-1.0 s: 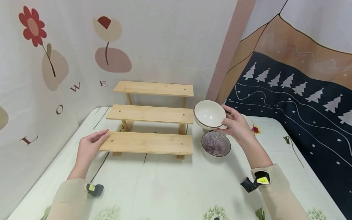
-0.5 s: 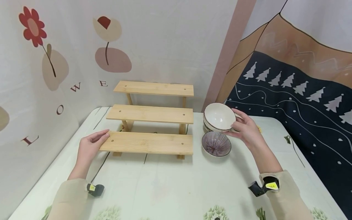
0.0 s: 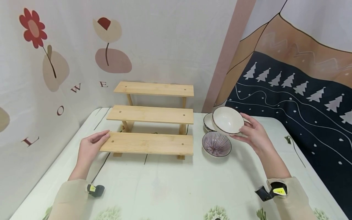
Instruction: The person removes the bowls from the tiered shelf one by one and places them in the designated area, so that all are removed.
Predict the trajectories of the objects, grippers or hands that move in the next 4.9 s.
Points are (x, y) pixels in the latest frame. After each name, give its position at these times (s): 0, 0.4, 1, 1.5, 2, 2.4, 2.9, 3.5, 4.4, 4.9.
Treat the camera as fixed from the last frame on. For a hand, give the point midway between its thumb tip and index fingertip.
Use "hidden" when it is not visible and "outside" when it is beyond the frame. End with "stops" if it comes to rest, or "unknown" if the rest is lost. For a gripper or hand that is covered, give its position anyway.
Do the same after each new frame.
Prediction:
white bowl with dark rim: (228, 121) (233, 124) (238, 128) (243, 132) (245, 136) (246, 140) (246, 142) (245, 144) stops
right hand: (236, 121) (240, 124) (245, 128) (248, 132) (252, 137) (252, 140) (252, 143) (252, 146) stops

